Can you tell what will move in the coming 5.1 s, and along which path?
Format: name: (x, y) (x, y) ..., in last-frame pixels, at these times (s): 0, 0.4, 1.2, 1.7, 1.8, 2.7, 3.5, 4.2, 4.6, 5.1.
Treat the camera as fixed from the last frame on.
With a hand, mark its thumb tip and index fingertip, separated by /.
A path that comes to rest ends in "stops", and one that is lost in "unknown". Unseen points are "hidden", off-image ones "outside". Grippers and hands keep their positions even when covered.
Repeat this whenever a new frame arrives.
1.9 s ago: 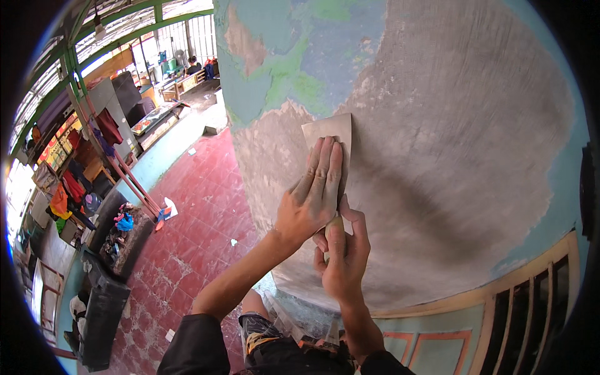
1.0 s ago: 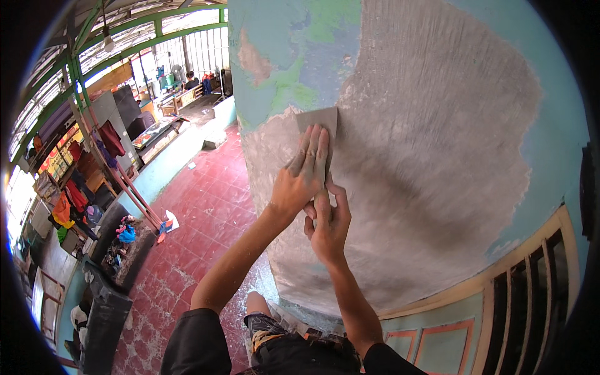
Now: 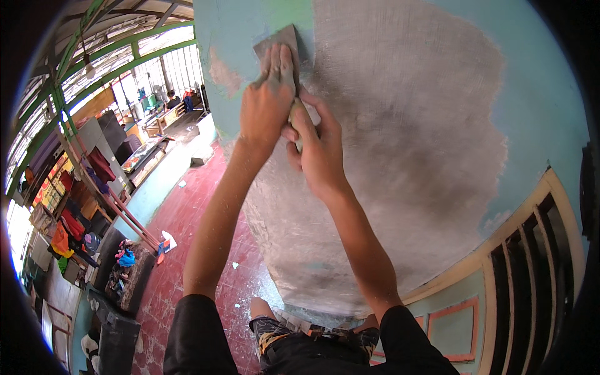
metal putty knife with yellowish handle: (288, 84) (282, 44) (296, 47) (273, 192) (292, 244) (369, 263) (467, 170) (471, 172) (470, 166) (467, 160)
left hand: (280, 85)/(280, 48) (275, 52)/(266, 17) (287, 50)/(285, 13) (281, 202)/(268, 171) (268, 246)/(265, 224) (284, 270)/(282, 252) (462, 158)/(484, 146) (463, 161)/(484, 145) (464, 157)/(485, 142) (462, 154)/(485, 141)
right hand: (297, 104)/(289, 94) (289, 64)/(283, 54) (311, 70)/(304, 63) (288, 222)/(285, 197) (306, 266)/(303, 247) (368, 289)/(366, 278) (470, 197)/(467, 175) (474, 195)/(469, 178) (470, 186)/(469, 173) (465, 181)/(465, 167)

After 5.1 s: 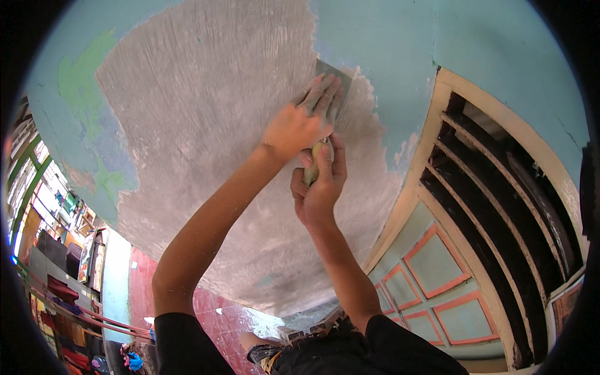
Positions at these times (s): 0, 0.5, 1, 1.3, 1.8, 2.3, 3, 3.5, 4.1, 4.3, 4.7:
metal putty knife with yellowish handle: (323, 119) (324, 119) (323, 123) (333, 123) (333, 121) (335, 103) (326, 119) (328, 116) (318, 111) (327, 111) (334, 111)
left hand: (318, 115)/(338, 88) (313, 116)/(333, 90) (316, 118)/(335, 93) (324, 116)/(336, 89) (327, 118)/(338, 89) (328, 100)/(340, 74) (318, 112)/(332, 83) (320, 108)/(332, 80) (311, 102)/(328, 79) (318, 104)/(335, 78) (326, 103)/(337, 76)
right hand: (326, 144)/(324, 128) (330, 142)/(321, 127) (326, 145)/(320, 130) (344, 145)/(337, 130) (341, 141)/(335, 130) (344, 123)/(335, 111) (335, 138)/(327, 126) (337, 135)/(329, 124) (319, 132)/(314, 117) (335, 133)/(328, 118) (343, 129)/(334, 119)

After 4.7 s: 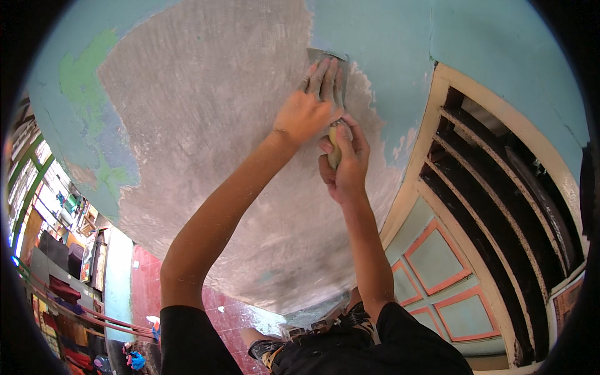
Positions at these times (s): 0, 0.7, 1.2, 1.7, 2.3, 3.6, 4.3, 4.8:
metal putty knife with yellowish handle: (332, 105) (355, 125) (322, 107) (328, 73) (324, 111) (325, 102) (339, 104) (318, 100)
left hand: (324, 97)/(335, 71) (360, 115)/(372, 102) (314, 98)/(330, 74) (320, 69)/(330, 41) (313, 101)/(331, 76) (318, 95)/(332, 68) (330, 96)/(350, 74) (310, 94)/(323, 66)
right hand: (341, 123)/(332, 114) (358, 137)/(352, 124) (326, 127)/(323, 112) (337, 92)/(331, 84) (332, 133)/(328, 117) (328, 119)/(324, 109) (350, 124)/(341, 107) (323, 120)/(318, 106)

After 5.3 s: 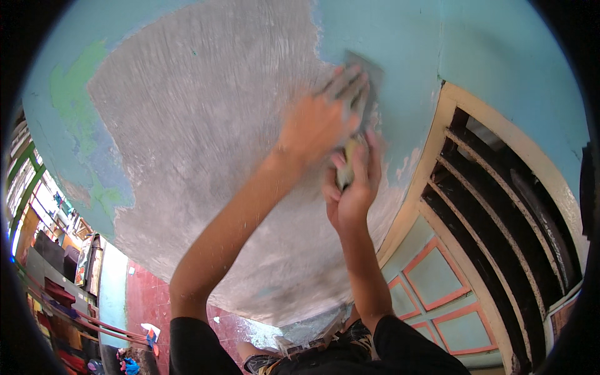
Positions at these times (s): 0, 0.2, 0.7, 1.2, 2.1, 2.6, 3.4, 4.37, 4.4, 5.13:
metal putty knife with yellowish handle: (356, 117) (392, 198) (319, 304) (274, 321) (288, 309) (284, 315) (285, 321) (292, 313) (293, 312) (246, 281)
left hand: (339, 113)/(356, 85) (323, 229)/(335, 205) unknown
right hand: (364, 139)/(365, 126) (385, 217)/(387, 207) (329, 323)/(331, 312) (287, 329)/(283, 320) (305, 323)/(303, 321) (299, 330)/(299, 326) (301, 331)/(303, 331) (307, 324)/(309, 326) (308, 324)/(309, 326) (264, 306)/(253, 294)

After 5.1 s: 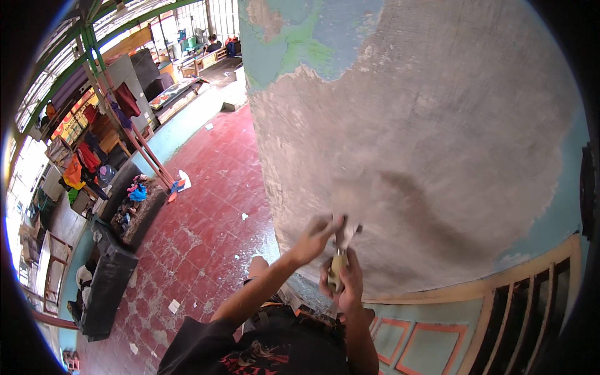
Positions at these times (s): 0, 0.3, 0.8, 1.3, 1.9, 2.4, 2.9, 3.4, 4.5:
metal putty knife with yellowish handle: (345, 230) (355, 168) (348, 151) (349, 147) (348, 141) (352, 149) (340, 119) (378, 154) (377, 114)
left hand: (342, 219)/(354, 230) (348, 136)/(371, 157) (339, 98)/(361, 114) (342, 91)/(361, 113) (341, 94)/(358, 120) (346, 103)/(361, 131) (329, 75)/(342, 103) (378, 106)/(376, 141) (376, 63)/(390, 82)
right hand: (345, 265)/(338, 244) (354, 206)/(360, 165) (356, 179)/(354, 145) (350, 171)/(344, 149) (353, 163)/(340, 160) (355, 170)/(344, 165) (342, 144)/(331, 141) (364, 187)/(362, 164) (353, 163)/(369, 135)

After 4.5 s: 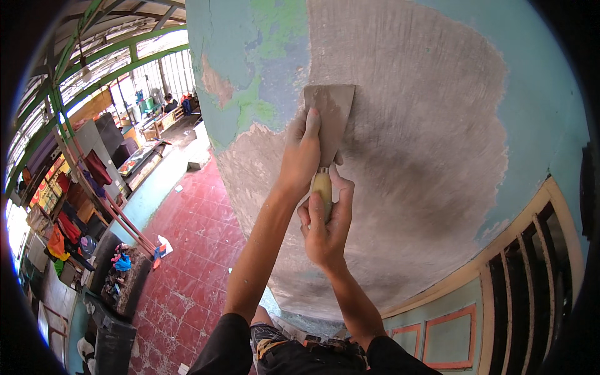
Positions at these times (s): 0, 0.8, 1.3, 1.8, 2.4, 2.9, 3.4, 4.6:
metal putty knife with yellowish handle: (325, 150) (324, 147) (327, 151) (325, 139) (321, 133) (319, 135) (316, 118) (323, 125)
left hand: (316, 107)/(332, 119) (316, 100)/(333, 119) (316, 104)/(334, 122) (316, 90)/(333, 109) (310, 83)/(325, 102) (310, 84)/(327, 104) (306, 69)/(323, 88) (313, 76)/(330, 92)
right hand: (314, 196)/(322, 170) (311, 189)/(319, 171) (312, 193)/(321, 174) (308, 182)/(318, 163) (303, 177)/(314, 155) (301, 179)/(312, 158) (301, 162)/(310, 141) (309, 167)/(319, 149)

